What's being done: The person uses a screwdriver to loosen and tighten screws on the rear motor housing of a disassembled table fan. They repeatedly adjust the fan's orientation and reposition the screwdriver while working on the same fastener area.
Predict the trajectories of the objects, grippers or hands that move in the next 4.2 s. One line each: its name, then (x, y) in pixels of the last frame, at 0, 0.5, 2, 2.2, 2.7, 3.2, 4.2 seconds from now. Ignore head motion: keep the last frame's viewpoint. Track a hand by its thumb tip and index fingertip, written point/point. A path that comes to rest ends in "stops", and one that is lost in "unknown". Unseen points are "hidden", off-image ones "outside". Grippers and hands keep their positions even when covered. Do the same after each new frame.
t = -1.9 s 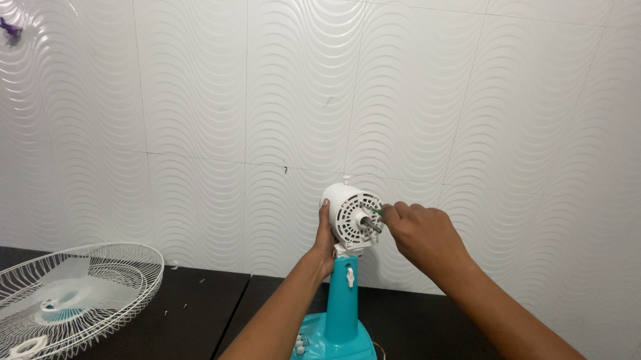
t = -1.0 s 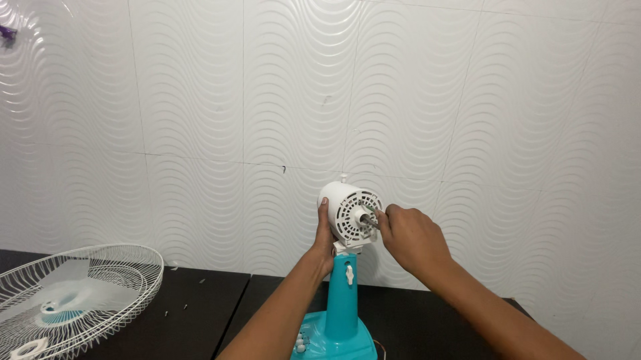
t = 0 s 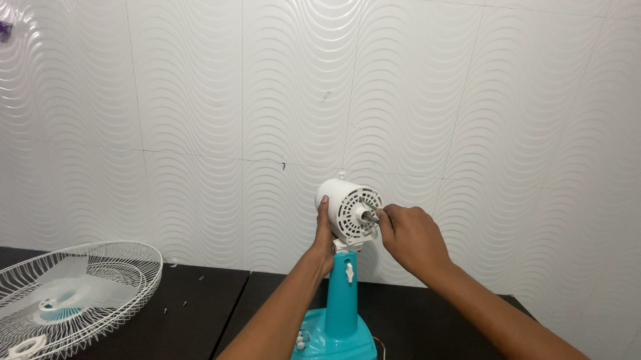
teal table fan body with white motor housing: (343, 277) (344, 278) (373, 286) (367, 311) (362, 323) (360, 322) (359, 329)
green-handled screwdriver: (376, 210) (387, 213) (354, 260) (347, 286) (341, 298) (339, 295) (350, 301)
left hand: (324, 198)/(351, 211) (323, 200)/(351, 213) (299, 313)/(275, 253) (290, 337)/(276, 280) (284, 344)/(267, 287) (280, 350)/(270, 292) (282, 350)/(271, 295)
right hand: (379, 211)/(385, 225) (395, 206)/(392, 227) (375, 310)/(363, 258) (366, 333)/(351, 283) (366, 347)/(350, 297) (366, 346)/(347, 288) (339, 346)/(361, 315)

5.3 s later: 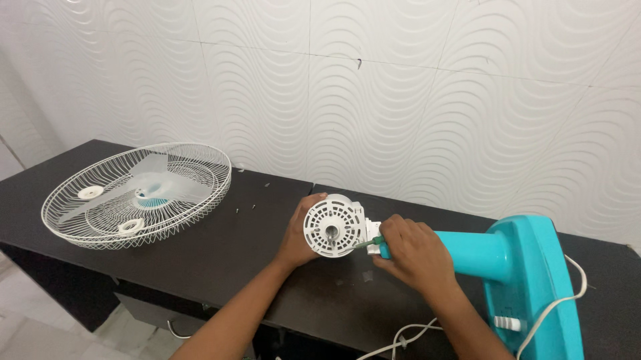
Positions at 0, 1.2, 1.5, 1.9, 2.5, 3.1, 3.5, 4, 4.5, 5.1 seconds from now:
teal table fan body with white motor housing: (429, 250) (423, 256) (425, 258) (421, 251) (420, 252) (424, 252) (422, 252) (420, 250) (417, 242) (417, 242)
green-handled screwdriver: (377, 241) (375, 236) (365, 236) (358, 227) (342, 232) (347, 221) (343, 224) (347, 221) (352, 212) (355, 208)
left hand: (342, 243)/(325, 195) (332, 228)/(320, 188) (334, 229)/(322, 189) (335, 232)/(322, 191) (338, 235)/(323, 192) (341, 246)/(328, 198) (340, 248)/(328, 197) (343, 246)/(327, 191) (242, 216)/(248, 194) (245, 205)/(249, 202)
right hand: (375, 260)/(387, 234) (365, 266)/(384, 231) (376, 229)/(386, 232) (363, 232)/(366, 223) (350, 238)/(354, 228) (365, 231)/(352, 215) (344, 229)/(350, 224) (342, 219)/(348, 214) (343, 209)/(351, 204) (346, 204)/(354, 198)

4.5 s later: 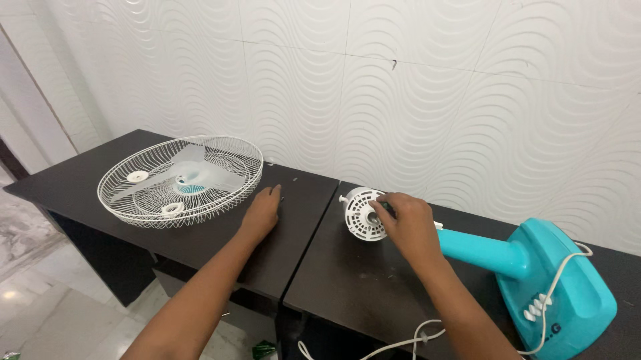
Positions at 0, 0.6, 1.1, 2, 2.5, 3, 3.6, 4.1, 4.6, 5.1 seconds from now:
teal table fan body with white motor housing: (451, 244) (451, 244) (451, 244) (451, 244) (451, 244) (451, 244) (451, 237) (455, 236) (454, 235) (454, 231)
green-handled screwdriver: (384, 205) (384, 204) (376, 209) (386, 238) (386, 238) (386, 238) (386, 238) (386, 238) (386, 238) (391, 222)
small metal screw: hidden hidden (312, 199) (343, 232) (352, 242) (356, 246) (393, 247) (424, 247) hidden hidden
left hand: (270, 205)/(277, 185) (273, 196)/(277, 193) (317, 198)/(322, 195) (344, 227)/(347, 230) (353, 240)/(358, 244) (354, 243)/(356, 235) (361, 255)/(379, 210) (374, 247)/(385, 208) (376, 247)/(387, 207) (375, 245)/(379, 190)
right hand: (373, 203)/(380, 199) (375, 199)/(383, 194) (370, 206)/(377, 199) (366, 254)/(376, 235) (360, 263)/(356, 241) (361, 262)/(358, 247) (362, 256)/(367, 249) (418, 248)/(422, 244) (410, 235)/(396, 254) (391, 218)/(390, 237)

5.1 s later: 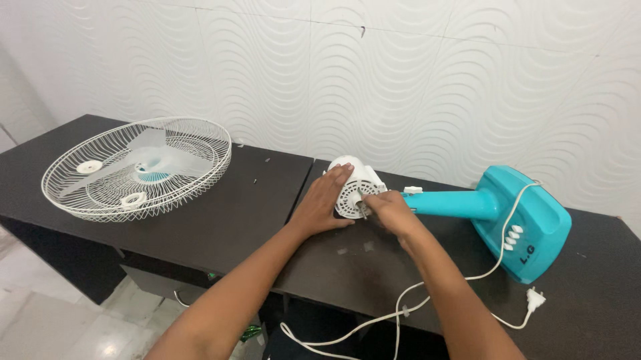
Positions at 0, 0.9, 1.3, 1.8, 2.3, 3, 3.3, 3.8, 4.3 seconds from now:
green-handled screwdriver: (365, 200) (382, 240) (383, 235) stops
small metal screw: hidden hidden hidden hidden hidden (415, 240) (418, 239) (417, 234) (378, 190)
right hand: (365, 196)/(366, 214) (383, 247)/(396, 242) (417, 244)/(410, 233) (421, 239)/(422, 230) (423, 239)/(415, 230) (415, 242)/(417, 235) (418, 240)/(419, 227) (420, 239)/(419, 231) (382, 197)/(381, 190)

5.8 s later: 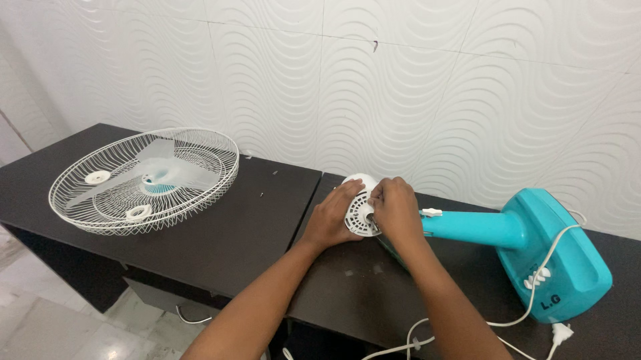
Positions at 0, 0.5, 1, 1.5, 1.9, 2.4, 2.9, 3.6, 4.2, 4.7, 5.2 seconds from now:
green-handled screwdriver: (390, 251) (390, 251) (391, 253) (415, 245) (397, 221) (387, 217) (381, 218) (378, 214) stops
right hand: (371, 201)/(377, 197) (369, 207)/(381, 196) (385, 256)/(401, 249) (414, 252)/(416, 243) (387, 221)/(393, 216) (380, 218)/(387, 217) (376, 219)/(386, 216) (381, 223)/(388, 219) (384, 226)/(389, 216) (378, 218)/(392, 219) (376, 219)/(393, 228)

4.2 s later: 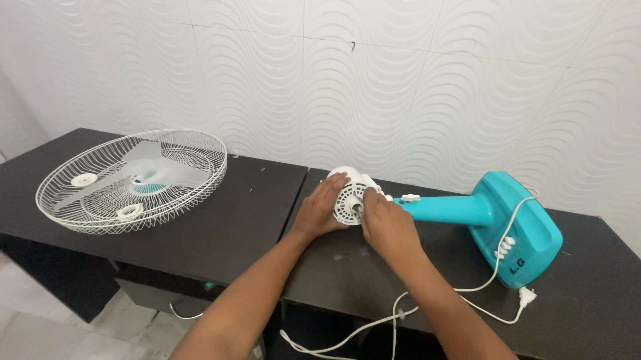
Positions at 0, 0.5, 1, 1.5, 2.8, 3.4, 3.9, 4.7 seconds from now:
right hand: (368, 214)/(372, 204) (362, 207)/(375, 207) (360, 208)/(376, 216) (377, 212)/(375, 207) (363, 211)/(371, 211) (369, 211)/(372, 206) (366, 218)/(374, 217) (376, 221)/(376, 215)

